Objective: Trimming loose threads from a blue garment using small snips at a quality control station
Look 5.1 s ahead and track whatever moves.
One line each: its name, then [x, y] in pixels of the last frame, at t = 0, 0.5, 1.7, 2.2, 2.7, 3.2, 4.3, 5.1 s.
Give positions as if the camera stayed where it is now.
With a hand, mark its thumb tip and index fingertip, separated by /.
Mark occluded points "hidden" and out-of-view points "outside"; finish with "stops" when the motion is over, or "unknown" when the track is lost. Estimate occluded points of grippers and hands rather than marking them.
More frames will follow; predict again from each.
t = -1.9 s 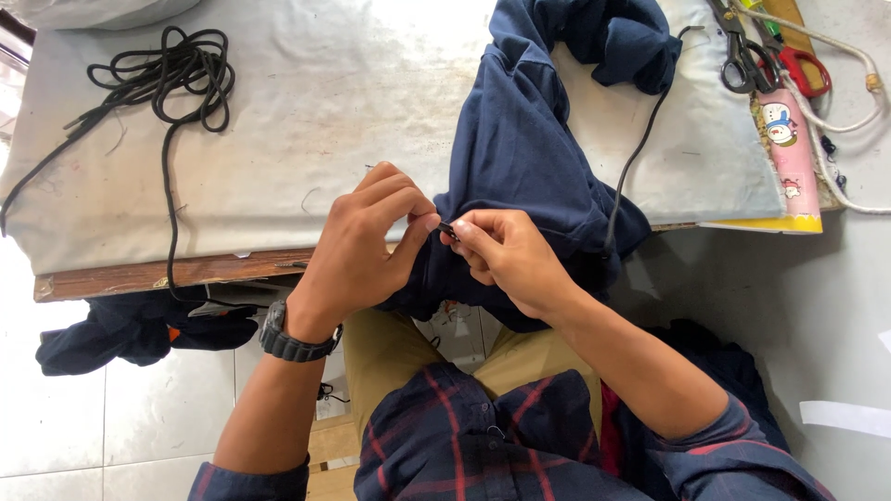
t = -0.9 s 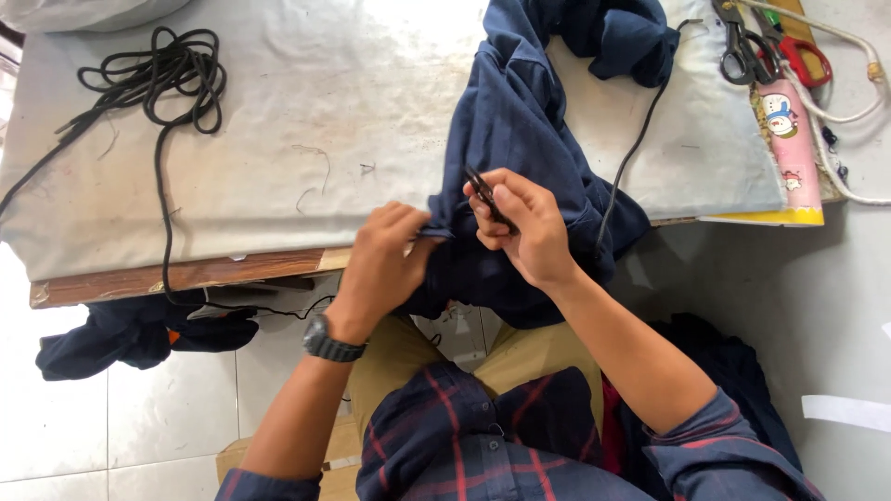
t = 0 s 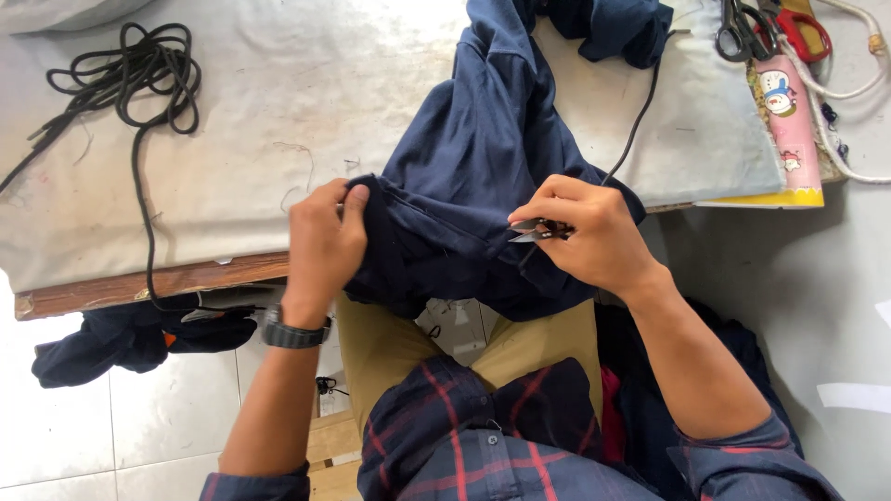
small black thread snips: [540, 230] [569, 202] [546, 213] [509, 240] [511, 223] [543, 174] [527, 220] [526, 210]
left hand: [358, 187]/[357, 207] [449, 216]/[453, 201] [485, 198]/[478, 206] [494, 207]/[481, 224] [486, 193]/[468, 216] [384, 171]/[369, 141] [472, 195]/[471, 213] [431, 249]/[428, 258]
right hand: [525, 220]/[515, 217] [530, 194]/[537, 216] [532, 224]/[534, 203] [499, 256]/[501, 236] [493, 228]/[498, 227] [536, 187]/[529, 193] [519, 229]/[521, 227] [491, 240]/[516, 205]

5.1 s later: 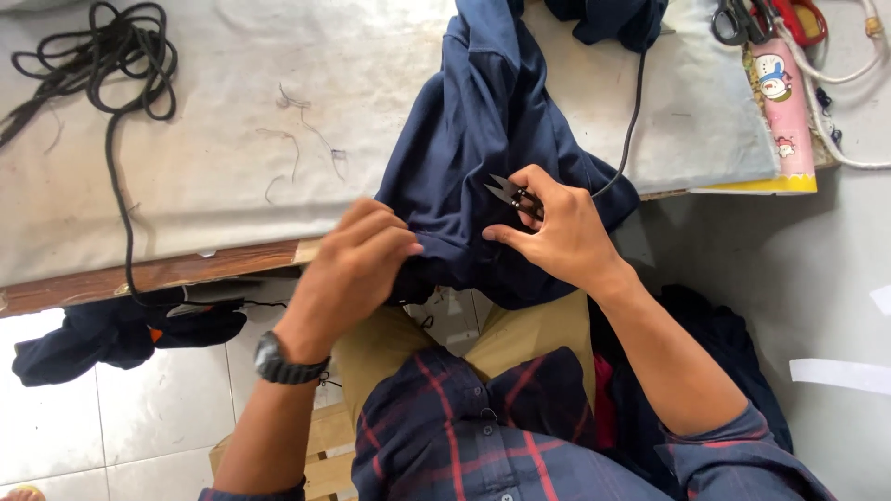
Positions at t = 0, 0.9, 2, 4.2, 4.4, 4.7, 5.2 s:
navy blue hoodie: [494, 156] [494, 156] [493, 154] [423, 72] [399, 68] [406, 82] [437, 129]
small black thread snips: [518, 198] [492, 209] [406, 229] hidden hidden hidden outside
left hand: [421, 239]/[417, 249] [259, 198]/[203, 137] [376, 210]/[376, 225] outside outside outside [385, 186]/[343, 101]
right hand: [483, 229]/[508, 192] [472, 230]/[488, 196] [407, 241]/[411, 230] unknown

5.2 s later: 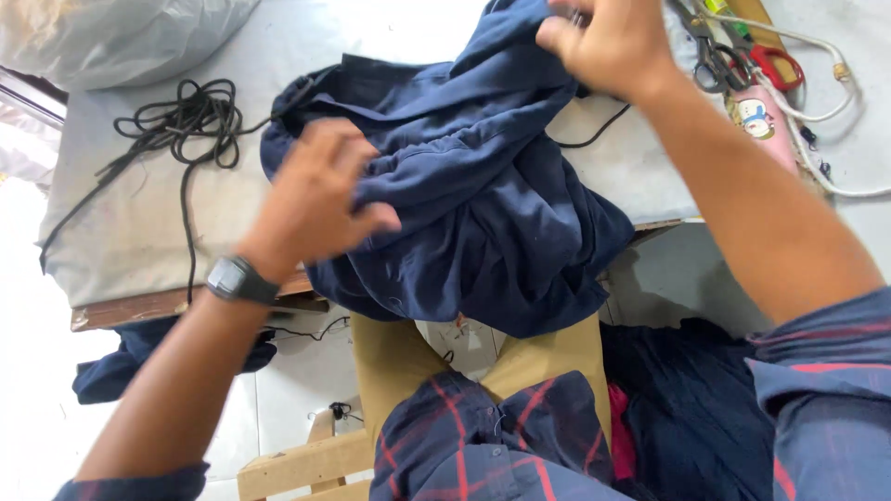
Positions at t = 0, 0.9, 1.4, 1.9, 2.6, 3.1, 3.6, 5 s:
navy blue hoodie: [452, 174] [443, 158] [444, 159] [432, 164] [432, 151] [427, 157] [429, 168] [446, 146]
small black thread snips: [576, 17] [596, 135] [587, 176] [541, 196] [478, 185] [485, 196] [549, 132] [491, 185]
left hand: [405, 219]/[372, 152] [316, 176]/[260, 108] [454, 225]/[456, 230] [350, 204]/[361, 222] [369, 200]/[392, 213] [351, 207]/[374, 225] [46, 308]/[55, 310] [416, 196]/[417, 204]
right hand: [542, 33]/[554, 5] [570, 141]/[584, 121] [555, 169]/[561, 159] [513, 208]/[519, 186] [471, 201]/[481, 183] [479, 215]/[486, 196] [531, 132]/[542, 145] [486, 198]/[491, 193]

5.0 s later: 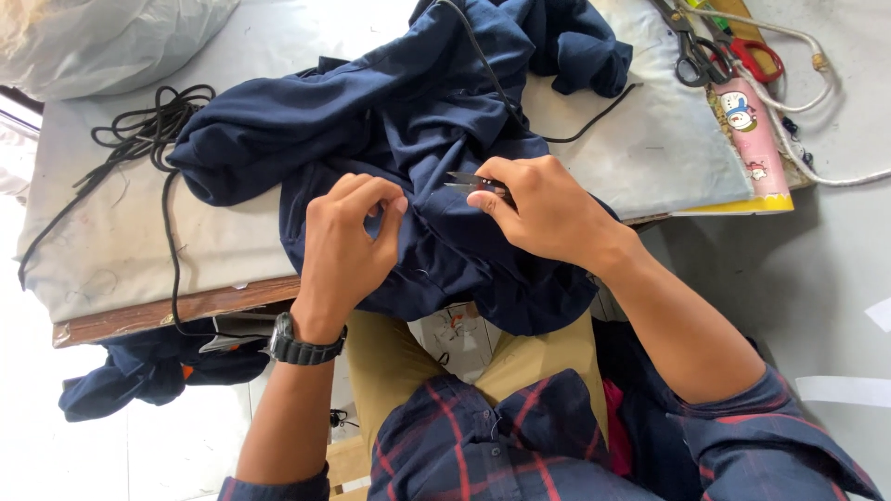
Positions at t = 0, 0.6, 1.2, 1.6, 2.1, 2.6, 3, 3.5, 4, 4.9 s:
navy blue hoodie: [432, 146] [432, 141] [423, 150] [423, 150] [431, 167] [426, 168] [422, 171] [428, 174] [432, 180] [429, 165]
small black thread snips: [477, 184] [456, 177] [454, 153] [515, 206] [666, 85] [517, 175] [480, 240] [451, 272] [438, 273] [347, 200]
left hand: [403, 197]/[404, 206] [392, 196]/[400, 213] [370, 186]/[383, 209] [358, 240]/[333, 198] [381, 241]/[380, 247] [427, 250]/[421, 259] [437, 263]/[435, 266] [419, 257]/[418, 265] [248, 242]/[228, 212] [255, 175]/[254, 191]
right hand: [473, 197]/[478, 192] [444, 190]/[458, 186] [437, 165]/[454, 175] [495, 261]/[493, 204] [645, 94]/[650, 94] [505, 191]/[514, 171] [477, 253]/[478, 234] [450, 285]/[450, 268] [441, 286]/[440, 272] [352, 212]/[360, 201]

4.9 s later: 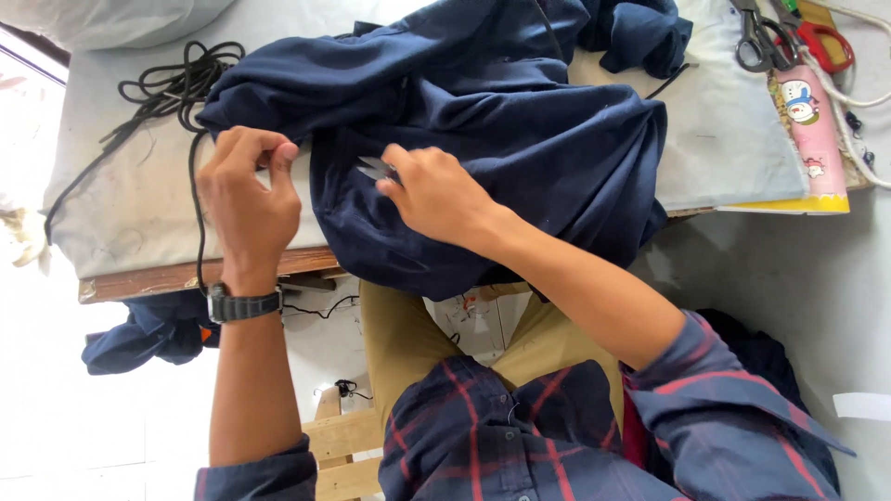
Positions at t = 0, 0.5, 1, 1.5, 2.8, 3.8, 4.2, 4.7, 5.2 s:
navy blue hoodie: [473, 139] [474, 135] [480, 143] [488, 141] [468, 148] [490, 150] [497, 149] [495, 150] [523, 146]
small black thread snips: [380, 171] [358, 127] [362, 76] [338, 74] [389, 184] [534, 95] [578, 55] [561, 84] [558, 78]
left hand: [290, 138]/[288, 155] [271, 113]/[285, 134] [180, 120]/[202, 151] [261, 154]/[274, 189] [208, 98]/[223, 144] [132, 92]/[161, 129] [230, 120]/[256, 127] [441, 202]/[421, 177] [330, 161]/[305, 166]
right hand: [385, 184]/[394, 173] [360, 142]/[364, 120] [337, 95]/[339, 109] [330, 89]/[358, 97] [344, 190]/[392, 183] [493, 119]/[519, 125] [548, 66]/[559, 78] [515, 89]/[518, 116] [521, 83]/[553, 105]

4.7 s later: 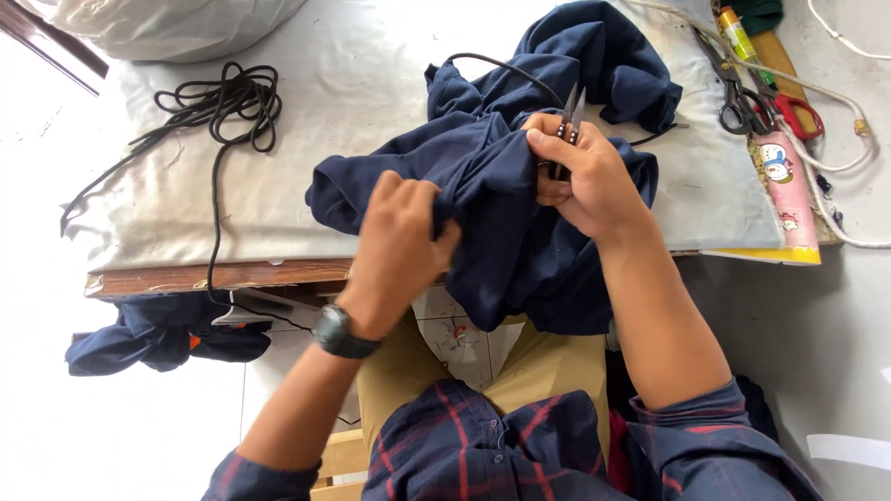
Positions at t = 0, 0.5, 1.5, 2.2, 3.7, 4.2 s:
navy blue hoodie: [508, 181] [533, 179] [532, 174] [530, 174] [516, 188] [507, 183]
small black thread snips: [568, 129] [563, 124] [440, 174] [398, 187] [473, 218] [503, 219]
left hand: [452, 226]/[437, 201] [359, 179]/[337, 182] [338, 105]/[303, 157] [366, 124]/[319, 174] [407, 275]/[395, 254] [483, 202]/[478, 210]
right hand: [527, 130]/[528, 153] [530, 125]/[558, 147] [435, 199]/[438, 169] [399, 208]/[430, 202] [460, 228]/[473, 226] [476, 227]/[484, 236]

